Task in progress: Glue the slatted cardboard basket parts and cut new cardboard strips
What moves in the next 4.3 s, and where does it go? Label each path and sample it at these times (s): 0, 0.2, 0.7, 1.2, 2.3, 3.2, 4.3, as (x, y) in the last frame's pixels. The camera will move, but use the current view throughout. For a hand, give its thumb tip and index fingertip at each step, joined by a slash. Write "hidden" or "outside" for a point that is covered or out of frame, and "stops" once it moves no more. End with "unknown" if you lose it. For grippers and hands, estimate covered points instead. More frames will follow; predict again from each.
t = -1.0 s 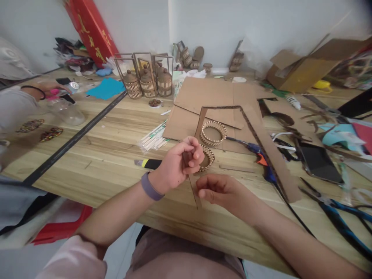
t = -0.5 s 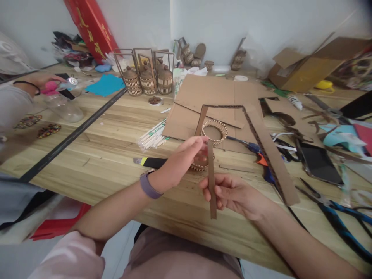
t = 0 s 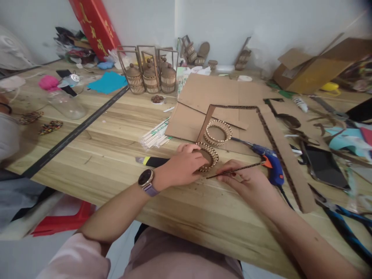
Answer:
short straight cardboard strip: (234, 170) (231, 175) (226, 169) (220, 167) (216, 163) (205, 167) (202, 165)
left hand: (200, 173)/(205, 167) (201, 174)/(204, 171) (202, 171)/(203, 171) (201, 172)/(202, 171) (210, 175)/(204, 172) (198, 177)/(199, 170) (195, 168)/(194, 172)
right hand: (218, 174)/(216, 176) (216, 172)/(213, 175) (215, 172)/(212, 174) (212, 169)/(209, 172) (209, 168)/(209, 170) (209, 168)/(208, 172) (202, 170)/(200, 168)

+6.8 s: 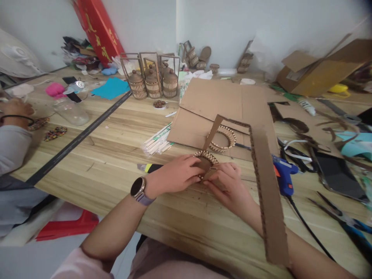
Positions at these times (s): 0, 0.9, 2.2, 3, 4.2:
slatted cardboard basket with long bent handle: (205, 164) (203, 160) (203, 160) (201, 155) (201, 151)
short straight cardboard strip: (209, 174) (213, 173) (241, 167) (242, 162) (242, 161)
left hand: (199, 177)/(201, 176) (218, 174)/(221, 177) (231, 173)/(243, 162) (238, 167)/(245, 156) (245, 163)/(249, 161)
right hand: (206, 179)/(206, 182) (255, 213)/(253, 219) (237, 170)/(230, 173) (236, 164)/(235, 173) (236, 166)/(231, 170)

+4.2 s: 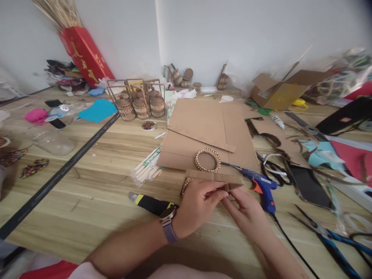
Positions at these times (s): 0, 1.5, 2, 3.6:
blue hot glue gun: (263, 184) (269, 183) (296, 220) (271, 200)
left hand: (228, 192)/(232, 188) (223, 187)/(226, 183) (222, 188)/(226, 182) (226, 187)/(229, 185)
right hand: (221, 193)/(218, 197) (266, 192)/(269, 196) (284, 230)/(273, 231) (268, 195)/(254, 209)

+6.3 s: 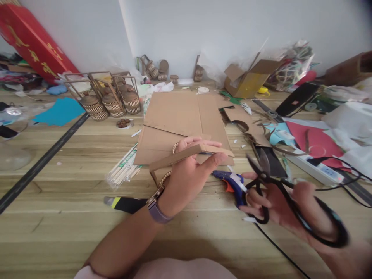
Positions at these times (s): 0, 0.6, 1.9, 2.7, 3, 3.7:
black-handled scissors: (278, 194) (249, 196) (260, 166) (243, 172) stops
left hand: (221, 153)/(222, 150) (224, 159)/(222, 159) (213, 160)/(212, 160) (210, 176)/(205, 171) (203, 177)/(205, 175) (200, 171)/(202, 167)
right hand: (300, 182)/(240, 183) (266, 170)/(217, 188) (244, 165)/(250, 161) (206, 178)/(200, 174) (199, 177)/(198, 177) (195, 174)/(193, 175)

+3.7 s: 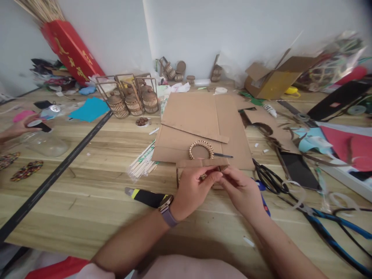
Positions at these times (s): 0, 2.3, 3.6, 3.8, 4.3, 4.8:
slatted cardboard basket with long bent handle: (181, 175) (180, 174) (176, 176) (176, 176) (197, 179) (198, 182)
short straight cardboard strip: (218, 170) (214, 169) (211, 171) stops
blue hot glue gun: (262, 190) hidden (246, 178) stops
left hand: (221, 172)/(222, 169) (217, 171)/(219, 166) (213, 173)/(215, 169) stops

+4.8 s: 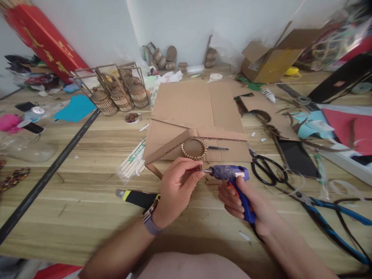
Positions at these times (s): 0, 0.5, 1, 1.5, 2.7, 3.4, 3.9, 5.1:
slatted cardboard basket with long bent handle: (187, 182) (191, 186) (183, 187) (176, 190) stops
short straight cardboard strip: (199, 168) (197, 169) (190, 175) (184, 178) stops
blue hot glue gun: (234, 180) (232, 180) (243, 182) (231, 175) (228, 175) (228, 178) stops
left hand: (202, 170)/(204, 165) (199, 169)/(202, 165) (188, 165)/(190, 160) (183, 165)/(186, 160) (182, 164)/(185, 159) (180, 164)/(182, 159) stops
right hand: (235, 176)/(233, 198) (233, 176)/(233, 199) (236, 183)/(225, 191) (221, 176)/(216, 182) (219, 175)/(215, 185) (218, 178)/(219, 190) (218, 181)/(217, 191) (216, 180)/(218, 196)

